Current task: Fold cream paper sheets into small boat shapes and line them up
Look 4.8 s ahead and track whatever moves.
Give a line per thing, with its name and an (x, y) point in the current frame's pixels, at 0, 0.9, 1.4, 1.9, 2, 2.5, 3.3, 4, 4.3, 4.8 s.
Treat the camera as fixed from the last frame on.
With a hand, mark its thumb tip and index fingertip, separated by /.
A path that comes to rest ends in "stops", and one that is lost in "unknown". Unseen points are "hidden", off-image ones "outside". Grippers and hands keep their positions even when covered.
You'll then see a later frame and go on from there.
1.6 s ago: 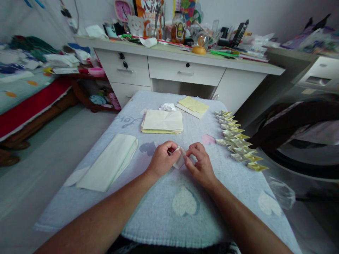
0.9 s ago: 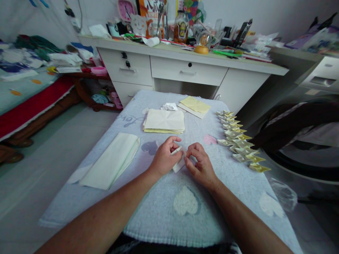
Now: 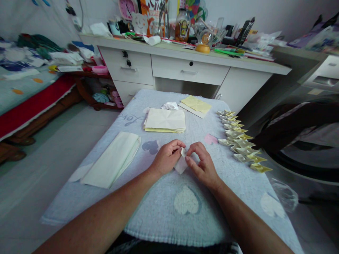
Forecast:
small folded cream paper: (181, 162) (185, 160) (185, 161) (187, 154) (185, 154) (180, 156) (184, 159) stops
left hand: (183, 151)/(186, 149) (187, 155)/(185, 151) (188, 156)/(185, 157) (183, 154)/(184, 155) (179, 152)/(182, 153) (169, 152)/(176, 153) (183, 155)/(185, 152) (183, 160)/(189, 150) (183, 160)/(188, 149) (184, 163)/(189, 149)
right hand: (188, 157)/(188, 157) (188, 154)/(189, 155) (188, 154)/(190, 156) (191, 154)/(191, 155) (192, 155)/(191, 155) (182, 170)/(183, 166) (184, 162)/(186, 151) (188, 150)/(193, 147) (189, 152)/(193, 145) (194, 156)/(195, 145)

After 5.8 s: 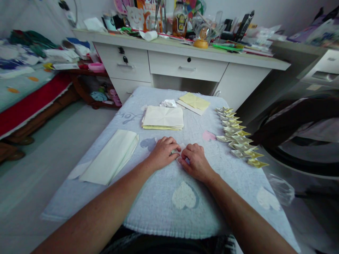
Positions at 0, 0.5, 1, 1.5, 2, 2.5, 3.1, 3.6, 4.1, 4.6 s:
left hand: (178, 154)/(180, 152) (176, 150)/(178, 151) (178, 154)/(179, 149) (179, 154)/(179, 150) (182, 163)/(179, 150) (182, 162)/(185, 147) (177, 153)/(183, 152) (181, 158)/(182, 158) (178, 156)/(179, 157) (176, 152)/(175, 153)
right hand: (181, 159)/(183, 159) (179, 160)/(183, 157) (178, 160)/(184, 147) (188, 155)/(192, 142) (186, 154)/(192, 140) (192, 151)/(196, 137) (186, 164)/(184, 155) (187, 157)/(184, 155) (187, 156)/(184, 157) (186, 152)/(187, 153)

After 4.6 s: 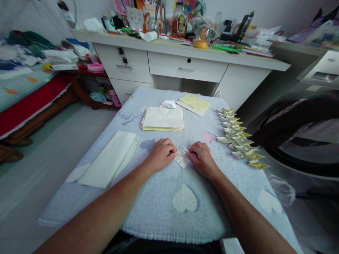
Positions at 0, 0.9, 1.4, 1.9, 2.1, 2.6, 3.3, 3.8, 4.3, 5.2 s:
left hand: (177, 154)/(175, 155) (176, 155)/(175, 156) (176, 153)/(174, 155) (176, 152)/(173, 155) (175, 152)/(172, 155) (178, 152)/(182, 151) (180, 154)/(185, 151) (179, 154)/(185, 151) (177, 153)/(181, 149) (179, 152)/(174, 149)
right hand: (187, 153)/(187, 155) (184, 156)/(183, 157) (185, 152)/(186, 155) (186, 150)/(189, 155) (186, 150)/(190, 155) (186, 151)/(190, 156) (191, 152)/(192, 155) (189, 151)/(191, 148) (183, 153)/(189, 146) (182, 153)/(189, 145)

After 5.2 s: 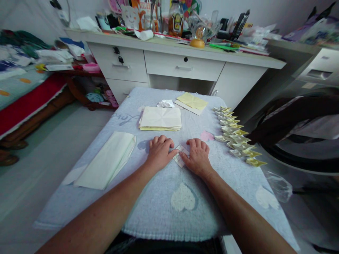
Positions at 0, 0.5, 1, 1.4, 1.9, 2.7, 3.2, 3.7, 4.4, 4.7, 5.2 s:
small folded cream paper: (180, 157) (180, 156) (182, 156) (181, 157) (180, 149) (184, 149) (183, 152) (182, 155) (181, 150) stops
left hand: (177, 151)/(172, 148) (178, 151)/(175, 145) (179, 152)/(180, 144) (178, 151)/(182, 145) (177, 145)/(176, 144) (179, 144)/(178, 146) (177, 152)/(179, 152) (174, 156)/(178, 157) (175, 155)/(173, 158) (175, 152)/(173, 155) (175, 152)/(172, 156)
right hand: (180, 152)/(187, 144) (186, 152)/(191, 143) (191, 152)/(192, 147) (185, 155)/(187, 151) (185, 151)/(188, 143) (182, 153)/(184, 153) (190, 152)/(187, 151) (191, 156)/(185, 156) (188, 153)/(187, 154) (188, 151)/(189, 153) (187, 149)/(189, 152)

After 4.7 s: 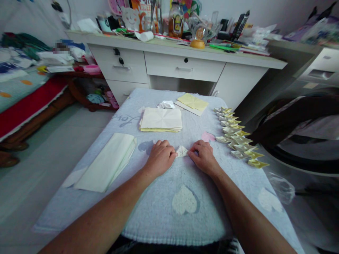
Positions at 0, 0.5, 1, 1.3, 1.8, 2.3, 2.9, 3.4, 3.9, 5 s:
left hand: (176, 153)/(174, 157) (175, 153)/(173, 157) (177, 154)/(179, 151) (181, 156)/(186, 155) (180, 156)/(184, 155) (180, 156)/(185, 155) (182, 154)/(179, 153) (175, 156)/(172, 152) (175, 151)/(176, 148) (179, 159)/(183, 152)

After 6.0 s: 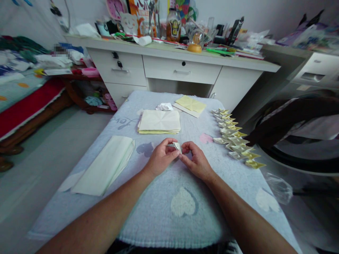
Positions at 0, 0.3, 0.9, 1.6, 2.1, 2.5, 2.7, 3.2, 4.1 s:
small folded cream paper: (177, 147) (179, 149) (180, 152) (179, 152) (179, 153) (179, 156) (179, 157) (182, 156) (183, 154)
left hand: (180, 151)/(178, 143) (181, 153)/(181, 145) (177, 155)/(181, 146) (176, 153)/(179, 146) (181, 154)/(176, 139) (182, 154)/(181, 152) (182, 154)/(181, 155) (184, 159)/(180, 158) (184, 160)/(176, 164)
right hand: (179, 156)/(181, 150) (179, 157)/(181, 151) (184, 158)/(183, 152) (187, 156)/(181, 152) (185, 152)/(185, 148) (182, 152)/(184, 157) (182, 153)/(184, 156) (185, 150)/(186, 155) (181, 155)/(185, 159)

